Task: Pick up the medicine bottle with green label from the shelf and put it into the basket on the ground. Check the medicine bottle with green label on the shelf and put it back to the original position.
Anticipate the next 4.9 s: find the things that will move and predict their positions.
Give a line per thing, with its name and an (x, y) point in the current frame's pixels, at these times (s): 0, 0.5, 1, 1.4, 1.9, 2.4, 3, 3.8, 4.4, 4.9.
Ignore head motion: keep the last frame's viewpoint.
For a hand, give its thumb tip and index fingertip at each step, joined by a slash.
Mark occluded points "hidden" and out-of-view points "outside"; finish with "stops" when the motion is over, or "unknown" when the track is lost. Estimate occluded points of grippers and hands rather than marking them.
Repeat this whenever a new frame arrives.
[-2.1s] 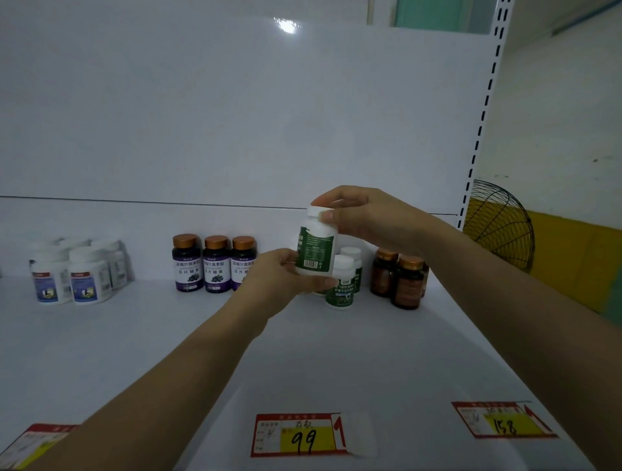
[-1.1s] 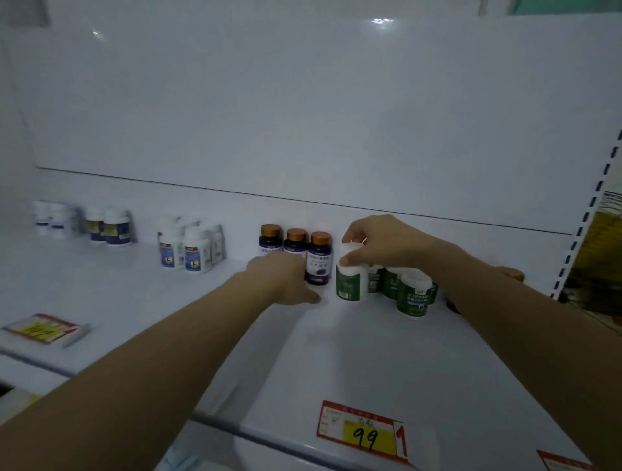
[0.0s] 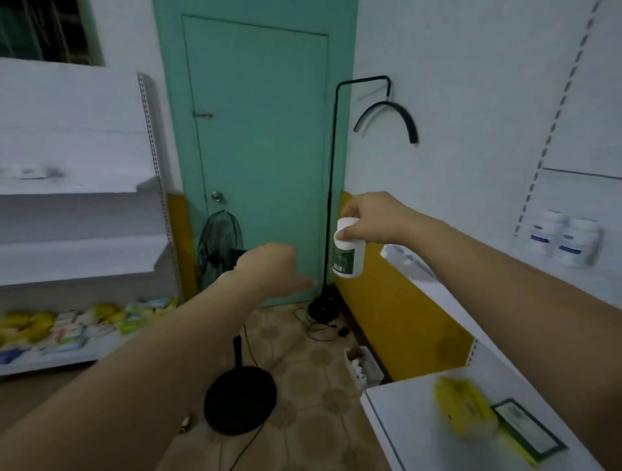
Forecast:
white medicine bottle with green label: (349, 249) (297, 198) (324, 209) (343, 235) (357, 300) (358, 347) (358, 356) (357, 339) (357, 339) hidden
left hand: (319, 280)/(289, 263) (294, 236)/(280, 231) (325, 244)/(319, 244) (341, 260)/(337, 261) (346, 307)/(341, 307) (346, 349)/(343, 347) (350, 357)/(348, 353) (352, 298)/(348, 295) (363, 233)/(359, 230) (375, 208)/(375, 204)
right hand: (336, 233)/(343, 224) (296, 195)/(302, 192) (324, 210)/(331, 208) (344, 240)/(348, 237) (357, 304)/(360, 302) (359, 350)/(364, 347) (358, 360)/(363, 356) (358, 294)/(361, 289) (373, 229)/(374, 226) (393, 197)/(397, 193)

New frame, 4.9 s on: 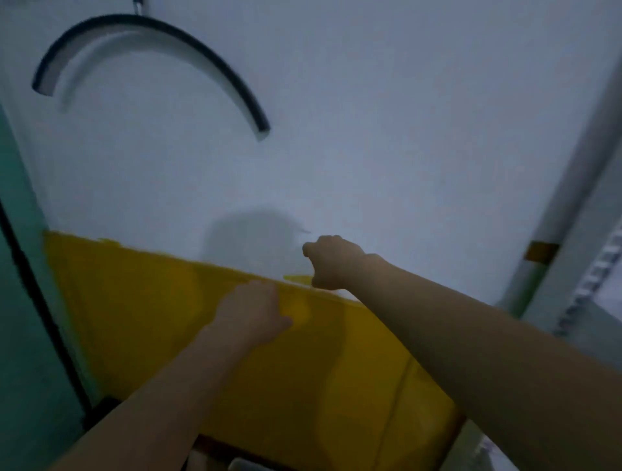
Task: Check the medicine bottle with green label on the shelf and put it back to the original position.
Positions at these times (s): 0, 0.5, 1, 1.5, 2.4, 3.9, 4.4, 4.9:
left hand: (293, 313)/(272, 296) outside unknown
right hand: (317, 269)/(308, 252) outside unknown

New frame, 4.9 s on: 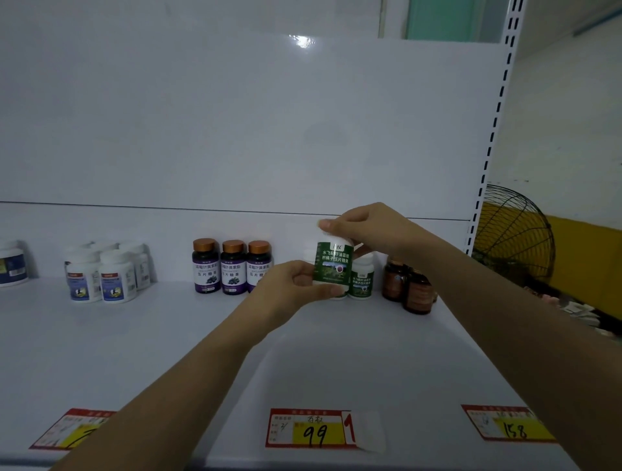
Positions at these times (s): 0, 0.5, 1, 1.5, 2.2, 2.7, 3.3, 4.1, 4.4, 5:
white medicine bottle with green label: (334, 258) (318, 246) (321, 236) (324, 234) (316, 241) (322, 213) (330, 253) (358, 272) (356, 284) (354, 285)
left hand: (343, 287)/(335, 271) (330, 278)/(310, 255) (339, 269)/(314, 251) (343, 270)/(325, 257) (331, 279)/(318, 246) (325, 245)/(316, 206) (341, 243)/(332, 277) (322, 317)/(289, 292) (318, 320)/(286, 297) (316, 321)/(286, 297)
right hand: (319, 219)/(325, 237) (316, 205)/(312, 210) (322, 203)/(316, 206) (327, 204)/(314, 200) (315, 219)/(310, 204) (328, 218)/(331, 186) (324, 225)/(326, 244) (350, 252)/(360, 243) (350, 270)/(356, 257) (296, 251)/(302, 245)

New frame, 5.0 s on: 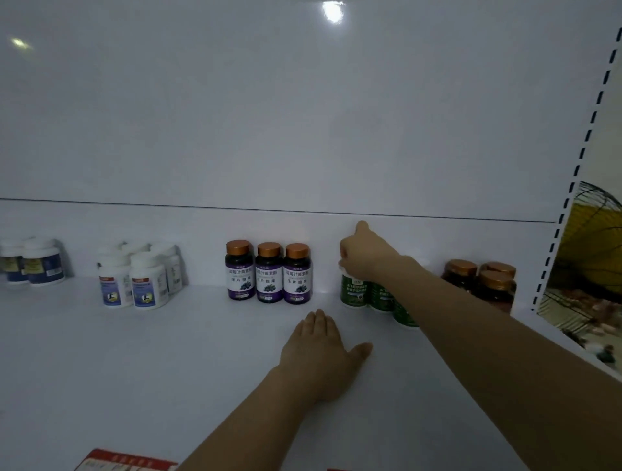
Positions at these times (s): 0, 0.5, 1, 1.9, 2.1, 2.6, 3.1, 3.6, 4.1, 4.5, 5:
white medicine bottle with green label: (355, 284) (351, 283) (427, 269) (424, 274) (444, 268) (463, 253) (435, 257) (448, 250) (407, 256) (399, 260) (388, 255)
left hand: (367, 342)/(328, 309) (369, 340)/(324, 311) (399, 292)/(383, 280) (395, 296)/(383, 278) (390, 293)/(388, 266) (408, 274)/(387, 254) (401, 275)/(375, 248) (407, 278)/(399, 259) (399, 278)/(375, 256) (394, 284)/(372, 262) (380, 278)/(355, 243)
right hand: (339, 257)/(344, 249) (346, 253)/(337, 242) (360, 209)/(374, 221) (365, 211)/(371, 224) (373, 200)/(370, 202) (387, 190)/(373, 187) (378, 202)/(369, 188) (390, 199)/(374, 186) (375, 213)/(363, 207) (369, 214)/(362, 213) (362, 237)/(362, 211)

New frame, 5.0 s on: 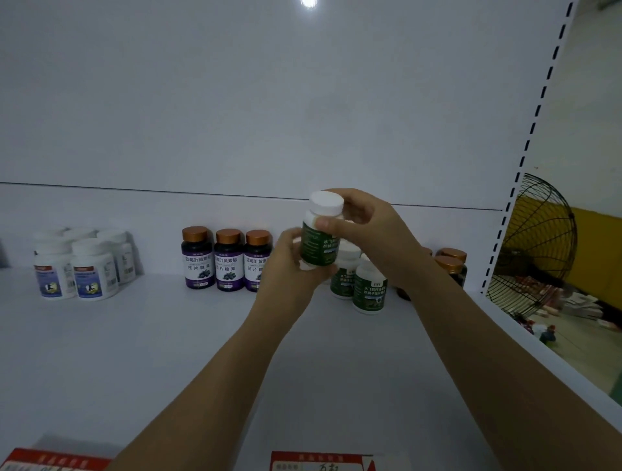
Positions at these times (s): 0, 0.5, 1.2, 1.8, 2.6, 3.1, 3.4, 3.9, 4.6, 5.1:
white medicine bottle with green label: (322, 230) (296, 187) (344, 269) (324, 232) (324, 277) stops
white medicine bottle with green label: (345, 274) (345, 274) (345, 274) (345, 274) (341, 271) (349, 217) (353, 231) (345, 230) (344, 229) (348, 225)
left hand: (337, 262)/(313, 228) (316, 222)/(292, 184) (347, 241)/(341, 286) (335, 303)/(303, 299) (337, 319)/(299, 292) (355, 267)/(333, 259) (357, 264)/(346, 252) (354, 264)/(343, 254) (361, 272)/(340, 252) (365, 260)/(335, 238)
right hand: (318, 220)/(319, 195) (292, 216)/(309, 164) (329, 234)/(335, 256) (317, 220)/(325, 211) (333, 257)/(343, 241) (333, 189)/(337, 178) (328, 194)/(336, 196) (330, 194)/(332, 192) (336, 191)/(330, 197) (339, 184)/(337, 200)

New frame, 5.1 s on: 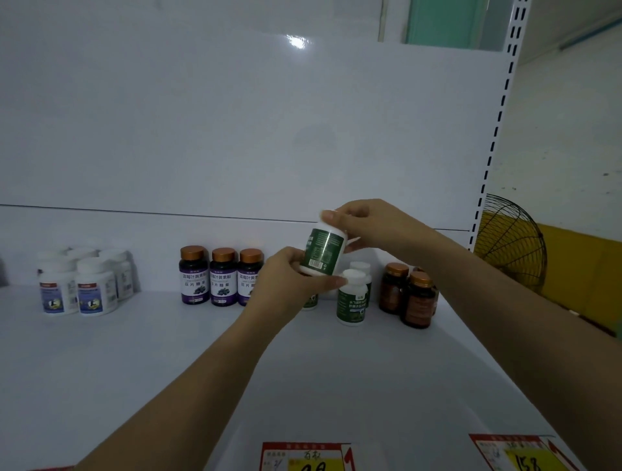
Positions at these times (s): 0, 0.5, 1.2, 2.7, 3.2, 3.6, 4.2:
white medicine bottle with green label: (324, 247) (330, 245) (328, 227) (345, 253) (330, 266) (324, 286) (334, 278)
left hand: (345, 275)/(320, 256) (339, 280)/(331, 262) (326, 250)/(315, 211) (343, 288)/(329, 261) (332, 340)/(295, 311) stops
right hand: (322, 211)/(321, 223) (327, 218)/(319, 218) (319, 247)/(324, 208) (327, 223)/(330, 220) (322, 251)/(330, 237) (319, 266)/(332, 263) (354, 254)/(362, 253)

